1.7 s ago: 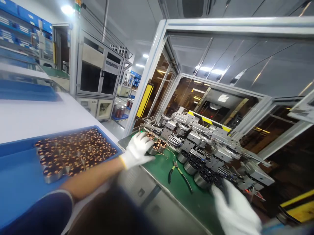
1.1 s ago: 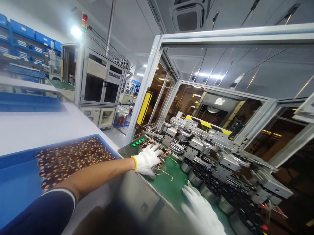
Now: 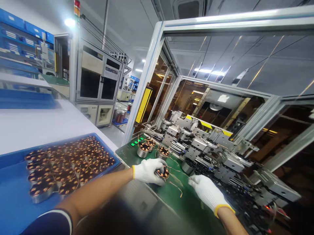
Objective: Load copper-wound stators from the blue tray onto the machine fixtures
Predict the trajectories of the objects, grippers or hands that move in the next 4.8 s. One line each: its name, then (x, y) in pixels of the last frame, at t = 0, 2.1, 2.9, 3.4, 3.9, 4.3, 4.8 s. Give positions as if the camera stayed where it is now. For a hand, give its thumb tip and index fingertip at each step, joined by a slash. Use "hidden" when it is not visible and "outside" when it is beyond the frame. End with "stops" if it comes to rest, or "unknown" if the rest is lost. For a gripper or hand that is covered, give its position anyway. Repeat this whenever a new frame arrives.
copper-wound stator: (162, 174) hidden hidden hidden (165, 172) (168, 176) (166, 176)
left hand: (163, 186)/(160, 175) (174, 177)/(174, 179) (173, 179)/(174, 175) (175, 180)/(176, 177) (172, 189)/(175, 169) (170, 184)/(171, 177) (174, 188)/(176, 172)

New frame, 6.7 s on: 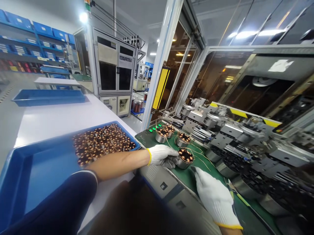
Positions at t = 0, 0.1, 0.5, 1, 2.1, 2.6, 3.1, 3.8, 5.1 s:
copper-wound stator: (184, 158) (185, 158) (185, 158) (182, 160) hidden (191, 163) (190, 167) (189, 167) (186, 163)
right hand: (198, 174)/(197, 168) (198, 174)/(197, 168) (199, 174)/(196, 168) (201, 175)/(195, 168) (203, 184)/(192, 172) unknown

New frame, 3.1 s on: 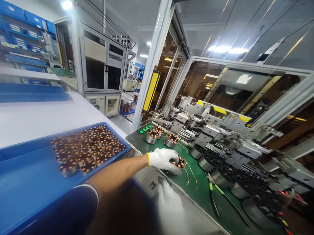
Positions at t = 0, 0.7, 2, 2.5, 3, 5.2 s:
left hand: (181, 175)/(175, 166) (176, 175)/(174, 166) (178, 175)/(183, 164) (181, 177)/(183, 169) (178, 172)/(182, 163) (182, 174)/(186, 171)
right hand: (163, 189)/(160, 181) (187, 181)/(186, 184) (190, 174)/(183, 174) (193, 175)/(194, 165) unknown

